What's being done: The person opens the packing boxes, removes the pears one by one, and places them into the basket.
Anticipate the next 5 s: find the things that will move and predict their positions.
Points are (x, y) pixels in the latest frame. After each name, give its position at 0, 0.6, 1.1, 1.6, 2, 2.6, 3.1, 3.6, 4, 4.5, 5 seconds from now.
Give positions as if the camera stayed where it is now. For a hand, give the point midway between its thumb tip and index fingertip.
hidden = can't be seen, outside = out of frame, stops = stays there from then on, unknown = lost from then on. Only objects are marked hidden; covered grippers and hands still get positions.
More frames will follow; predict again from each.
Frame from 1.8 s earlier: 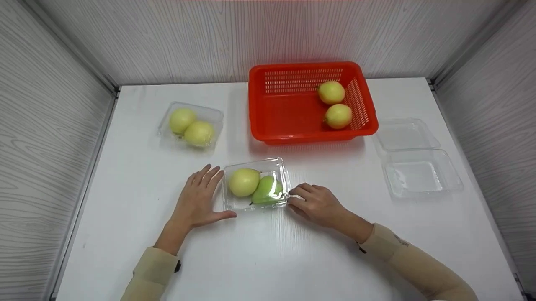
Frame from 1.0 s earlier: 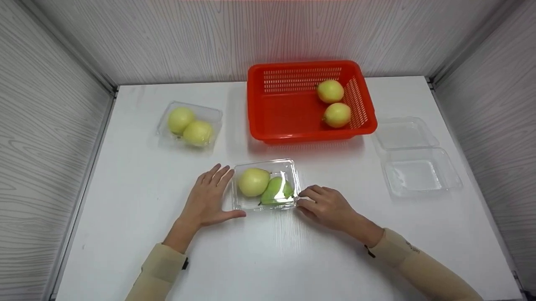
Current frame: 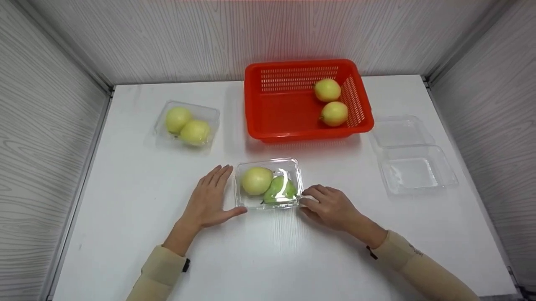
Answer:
left hand: (236, 184) (219, 184) (220, 189) (229, 194) (232, 194) (234, 192) stops
right hand: (297, 199) (282, 200) (264, 204) (251, 204) (245, 203) (243, 204) (243, 205) (243, 208) (243, 207) (244, 206) (243, 202)

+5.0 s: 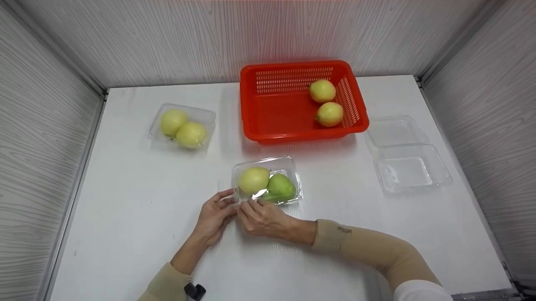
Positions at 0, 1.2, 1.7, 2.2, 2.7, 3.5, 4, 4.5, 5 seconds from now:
left hand: (234, 195) (232, 192) (232, 193) (232, 193) (232, 192) (230, 196) (242, 207) (254, 212) (275, 208)
right hand: (240, 204) (257, 202) (265, 201) (274, 200) (279, 199) (292, 197) (295, 196) stops

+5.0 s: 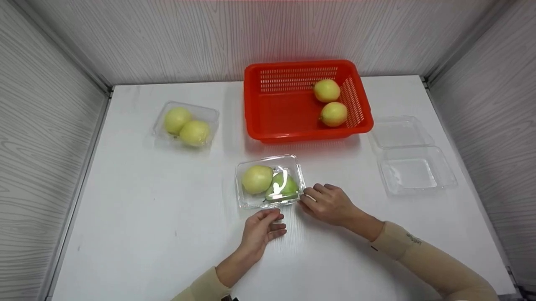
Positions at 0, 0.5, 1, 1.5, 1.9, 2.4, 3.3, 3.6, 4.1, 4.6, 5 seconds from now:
left hand: (276, 207) (280, 203) (282, 199) (281, 198) (281, 198) (281, 199) (280, 199) (278, 199) (262, 199) (244, 198) (230, 192)
right hand: (298, 193) (298, 193) (297, 193) (298, 191) (298, 192) (298, 191) (297, 186) (297, 184) (298, 181) (298, 175) (297, 169)

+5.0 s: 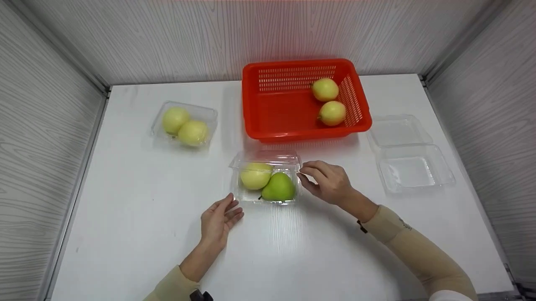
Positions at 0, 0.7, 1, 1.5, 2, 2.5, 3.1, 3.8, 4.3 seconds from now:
left hand: (230, 192) (228, 182) (230, 181) (233, 181) (234, 182) (231, 185) (228, 189) stops
right hand: (296, 169) (296, 156) (294, 149) (293, 139) (293, 131) (290, 126) (286, 121) (285, 119) (280, 130)

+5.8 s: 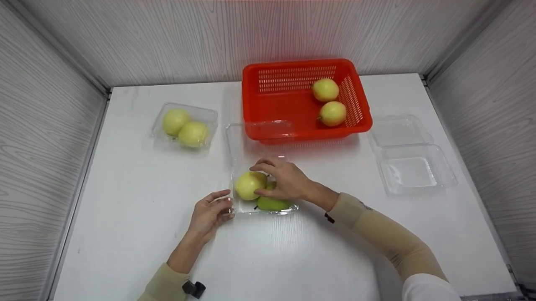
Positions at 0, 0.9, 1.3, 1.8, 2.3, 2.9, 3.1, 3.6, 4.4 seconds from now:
yellow pear: (250, 186) (249, 188) (248, 188) (248, 189) (253, 183) (268, 174) (274, 169) (292, 147) (310, 108)
right hand: (250, 178) (243, 188) (242, 189) (242, 189) (247, 182) (263, 173) (270, 168) (289, 146) (305, 106)

